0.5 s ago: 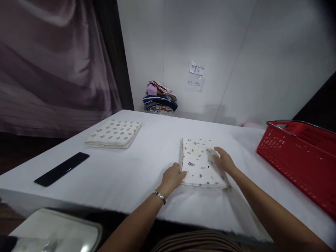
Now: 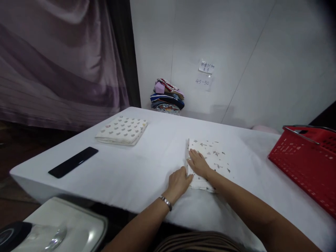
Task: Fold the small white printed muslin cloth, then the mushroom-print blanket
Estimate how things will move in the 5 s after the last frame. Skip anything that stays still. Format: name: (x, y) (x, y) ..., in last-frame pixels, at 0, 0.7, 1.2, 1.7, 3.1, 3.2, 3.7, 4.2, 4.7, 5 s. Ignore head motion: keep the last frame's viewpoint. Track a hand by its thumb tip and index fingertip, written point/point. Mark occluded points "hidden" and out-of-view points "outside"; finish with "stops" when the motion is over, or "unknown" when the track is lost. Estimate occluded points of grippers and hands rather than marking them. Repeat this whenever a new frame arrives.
folded white cloth with small multicolored prints: (207, 164) (206, 163) (207, 164) (209, 165) (208, 165) (209, 164) (211, 164) (215, 164) stops
left hand: (191, 175)/(186, 175) (187, 161)/(185, 166) (187, 150)/(188, 153) (191, 149)/(190, 149) (191, 151)/(187, 150) (192, 155)/(186, 151) (196, 165)/(192, 163) (200, 182)/(200, 186) (202, 187)/(201, 191) (201, 187)/(201, 191)
right hand: (188, 159)/(188, 152) (193, 154)/(193, 148) (193, 154)/(191, 148) (193, 157)/(191, 151) (224, 167)/(229, 160) (226, 171)/(232, 164) (232, 172)/(229, 165) (212, 195)/(207, 188) (209, 193)/(204, 189) (209, 195)/(204, 189)

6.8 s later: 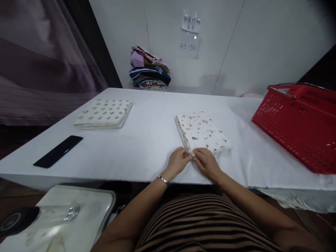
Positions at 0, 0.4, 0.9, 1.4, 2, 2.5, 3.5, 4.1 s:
left hand: (191, 157)/(189, 157) (190, 157)/(189, 156) (191, 157)/(190, 157) (190, 159)/(191, 160) (179, 131)/(181, 132) (179, 127)/(180, 129) (180, 130)/(179, 132) (180, 128)/(180, 129)
right hand: (195, 158)/(191, 153) (199, 151)/(197, 150) (198, 151)/(196, 150) (196, 159)/(191, 153) (197, 156)/(193, 152) (190, 134)/(190, 127) unknown

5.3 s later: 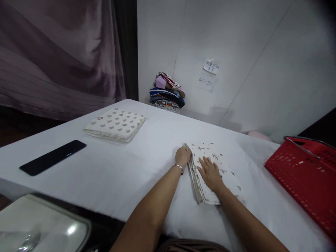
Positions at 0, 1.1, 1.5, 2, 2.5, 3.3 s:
left hand: (189, 151)/(189, 153) (193, 162)/(193, 163) unknown

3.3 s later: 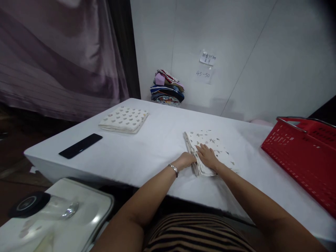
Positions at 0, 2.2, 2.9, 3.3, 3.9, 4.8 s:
folded white cloth with small multicolored prints: (209, 151) (207, 151) (205, 149) (207, 150) (213, 153) (217, 152)
left hand: (198, 161)/(195, 162) (191, 143)/(191, 146) (191, 142)/(188, 142) (191, 142)/(188, 142) (199, 148)/(194, 148) (189, 138)/(188, 136)
right hand: (198, 152)/(196, 147) (196, 155)/(192, 149) (230, 161)/(225, 156) (227, 159)/(229, 162) (235, 155)/(233, 151) (199, 161)/(197, 150)

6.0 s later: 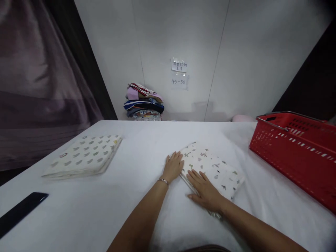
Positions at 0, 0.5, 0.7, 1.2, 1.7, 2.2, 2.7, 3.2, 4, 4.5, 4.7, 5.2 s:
folded white cloth with small multicolored prints: (208, 172) (204, 173) (204, 173) (188, 164) (187, 164) (189, 165) stops
left hand: (184, 162)/(185, 155) (179, 157)/(181, 154) (179, 157)/(175, 152) (162, 169)/(158, 167) (161, 170)/(156, 167) (164, 169)/(163, 163) (207, 188)/(208, 183) (213, 185)/(213, 188) (218, 190)/(217, 186) (213, 182)/(216, 180) (213, 183)/(215, 180) (211, 185)/(215, 184)
right hand: (189, 196)/(185, 175) (203, 160)/(199, 156) (207, 153)/(209, 148) (185, 147)/(185, 142) (192, 189)/(187, 177) (231, 188)/(227, 182) (221, 186)/(222, 191) (220, 187)/(221, 189) (218, 186)/(222, 186) (212, 188)/(219, 195) (213, 188)/(221, 194) (212, 191)/(220, 194)

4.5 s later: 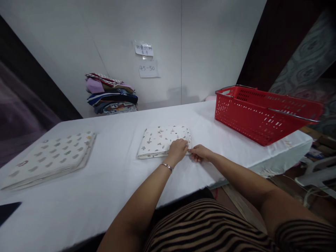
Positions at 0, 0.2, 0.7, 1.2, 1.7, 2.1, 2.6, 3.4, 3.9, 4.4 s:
left hand: (186, 147)/(188, 145) (186, 147)/(188, 145) (185, 149)/(188, 147) (184, 150)/(186, 149) (186, 153)/(188, 150) (179, 152)/(181, 151) (158, 154)/(161, 153) (141, 156)/(145, 151) (143, 163)/(148, 157) (157, 147)/(154, 142)

